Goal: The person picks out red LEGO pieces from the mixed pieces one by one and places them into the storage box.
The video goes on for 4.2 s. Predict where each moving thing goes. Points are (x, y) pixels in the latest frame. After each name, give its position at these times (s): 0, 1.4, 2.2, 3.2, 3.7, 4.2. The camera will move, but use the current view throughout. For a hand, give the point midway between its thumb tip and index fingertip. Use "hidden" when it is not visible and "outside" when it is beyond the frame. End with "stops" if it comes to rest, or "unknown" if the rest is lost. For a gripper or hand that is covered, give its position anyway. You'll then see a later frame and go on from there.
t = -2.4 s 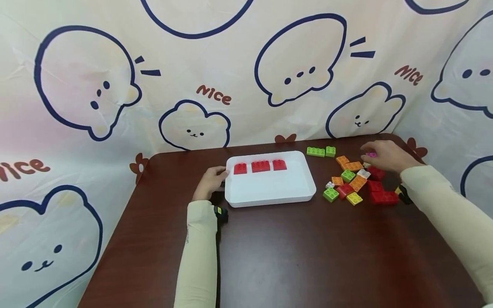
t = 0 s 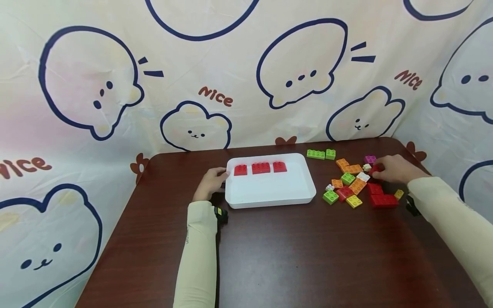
red square LEGO brick: (377, 169) (346, 160) (324, 158) (297, 159) (292, 159) (291, 162)
right hand: (370, 172) (336, 163) (315, 160) (289, 163) (284, 164) (285, 166)

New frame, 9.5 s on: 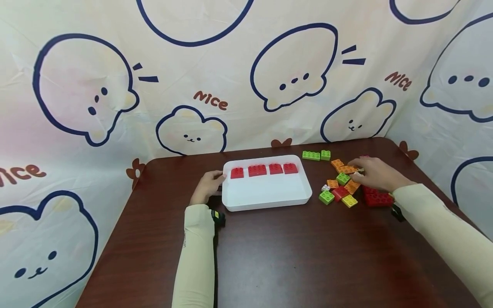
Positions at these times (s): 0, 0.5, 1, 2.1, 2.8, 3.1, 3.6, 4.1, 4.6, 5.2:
red square LEGO brick: (371, 190) (371, 190) (370, 187) (370, 180) (370, 176) (368, 173) (361, 171) (348, 165) (330, 162) (308, 160)
right hand: (344, 173) (356, 180) (359, 184) (361, 182) (360, 179) (358, 176) (350, 173) (338, 169) (321, 164) (298, 163)

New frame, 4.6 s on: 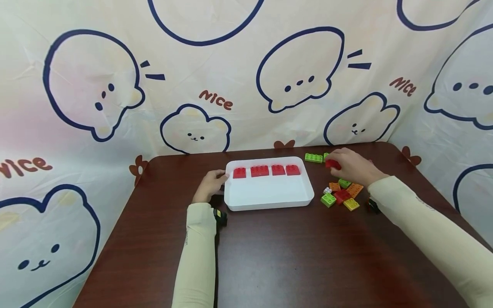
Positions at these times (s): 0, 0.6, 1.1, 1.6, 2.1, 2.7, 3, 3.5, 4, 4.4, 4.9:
red square LEGO brick: (333, 164) (312, 162) (296, 162) (273, 165) (255, 172) (241, 180) (240, 183) (239, 186) stops
right hand: (323, 166) (301, 164) (285, 166) (265, 168) (248, 176) (233, 184) (231, 187) (231, 189) stops

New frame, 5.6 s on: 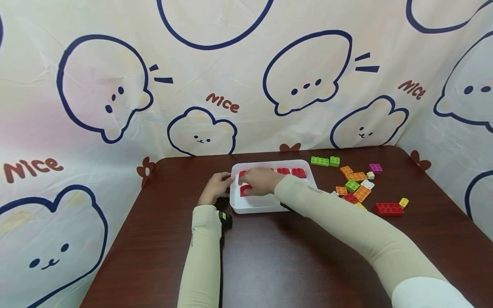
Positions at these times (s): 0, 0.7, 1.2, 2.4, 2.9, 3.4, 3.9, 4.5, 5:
right hand: (237, 192) (251, 186) (268, 180) (307, 172) (324, 175) (333, 180) (336, 190) (339, 201) (338, 204)

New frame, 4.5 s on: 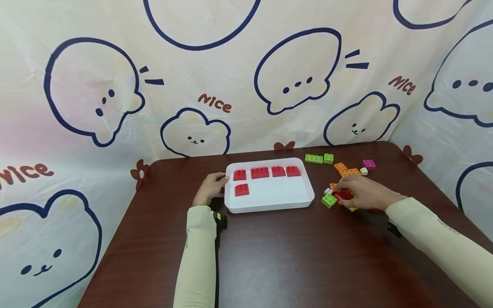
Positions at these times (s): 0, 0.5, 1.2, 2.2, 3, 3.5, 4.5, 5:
red rectangular LEGO brick: (344, 195) (343, 195) (344, 196) (342, 187) (331, 181) (316, 177) (285, 175) (272, 177)
right hand: (332, 198) (332, 201) (332, 201) (331, 190) (321, 185) (306, 181) (277, 178) (264, 180)

